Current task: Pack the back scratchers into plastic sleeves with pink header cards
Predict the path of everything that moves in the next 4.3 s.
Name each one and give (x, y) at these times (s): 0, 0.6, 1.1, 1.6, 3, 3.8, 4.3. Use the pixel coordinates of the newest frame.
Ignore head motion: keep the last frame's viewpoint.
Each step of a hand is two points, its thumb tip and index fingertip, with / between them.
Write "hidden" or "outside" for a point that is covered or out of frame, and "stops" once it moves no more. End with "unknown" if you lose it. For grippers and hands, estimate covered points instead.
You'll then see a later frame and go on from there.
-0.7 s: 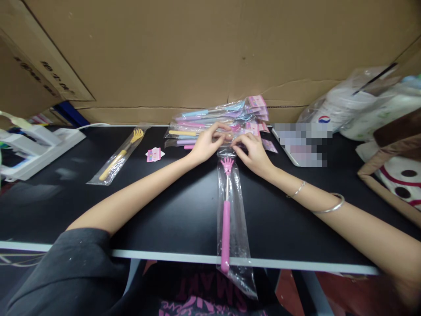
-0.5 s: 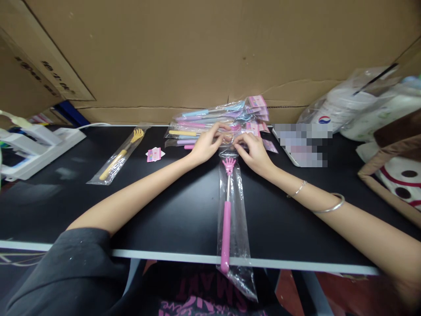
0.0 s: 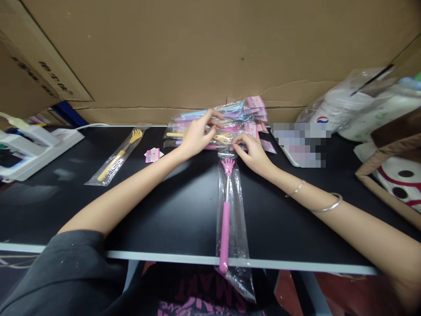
pink header card with white back: (153, 155) (154, 154) (153, 153) (171, 151) (230, 143) (235, 137) (237, 136)
left hand: (216, 127)/(223, 118) (162, 158)/(164, 147) (158, 157)/(159, 149) (173, 155)/(175, 146) (223, 139)/(227, 143) (225, 149)/(225, 149) (224, 147)/(225, 148)
right hand: (234, 145)/(233, 147) (233, 146)/(232, 147) (233, 146)/(231, 147) (231, 150)/(228, 150) (231, 145)/(233, 148) (234, 140)/(230, 137) (237, 138)/(232, 136)

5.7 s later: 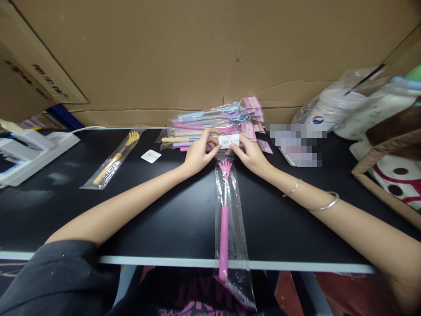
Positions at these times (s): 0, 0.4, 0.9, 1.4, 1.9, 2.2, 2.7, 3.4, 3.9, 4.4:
right hand: (229, 144)/(226, 143) (231, 142)/(234, 138) (230, 145)/(229, 135) (230, 147)/(226, 140) (228, 151)/(227, 140) stops

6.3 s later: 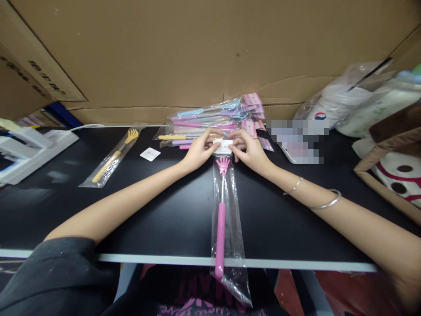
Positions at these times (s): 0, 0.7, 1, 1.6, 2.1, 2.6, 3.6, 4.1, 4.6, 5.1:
left hand: (222, 144)/(222, 136) (222, 144)/(222, 137) (219, 143)/(224, 142) (220, 137)/(224, 145) (219, 145)/(223, 146) (222, 147)/(224, 145) (215, 149)/(222, 141) stops

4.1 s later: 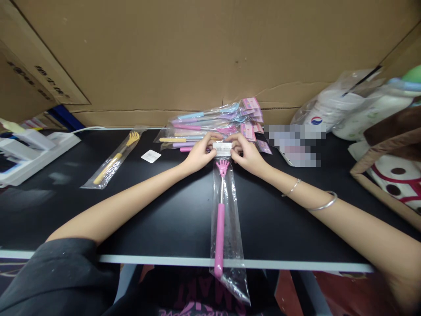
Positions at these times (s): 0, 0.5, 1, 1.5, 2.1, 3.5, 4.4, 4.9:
pink back scratcher in clear plastic sleeve: (222, 218) (222, 217) (221, 216) (221, 215) (216, 213) (206, 216) (207, 211) (209, 209)
left hand: (214, 152)/(221, 140) (215, 152)/(221, 142) (215, 151)/(221, 143) (217, 149)/(222, 142) (220, 150)/(220, 143) (213, 140)/(222, 140) (221, 145)/(223, 137) (220, 147)/(223, 140)
right hand: (231, 152)/(225, 143) (231, 152)/(225, 144) (231, 152)/(225, 144) (230, 151)/(228, 142) (230, 149)/(227, 140) (225, 152)/(219, 152) (229, 149)/(226, 144) (233, 145)/(231, 140)

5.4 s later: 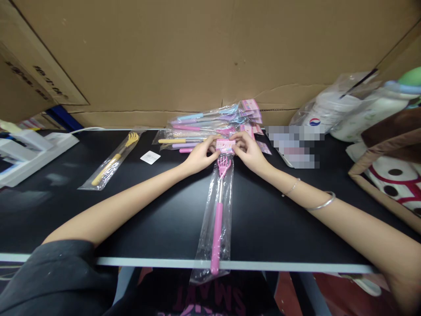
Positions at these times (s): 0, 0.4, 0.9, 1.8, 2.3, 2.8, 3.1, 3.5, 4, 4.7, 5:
pink back scratcher in clear plastic sleeve: (218, 213) (220, 214) (221, 214) (221, 214) (221, 215) (222, 215) (222, 215) (222, 215) (221, 216) (221, 216) (223, 221)

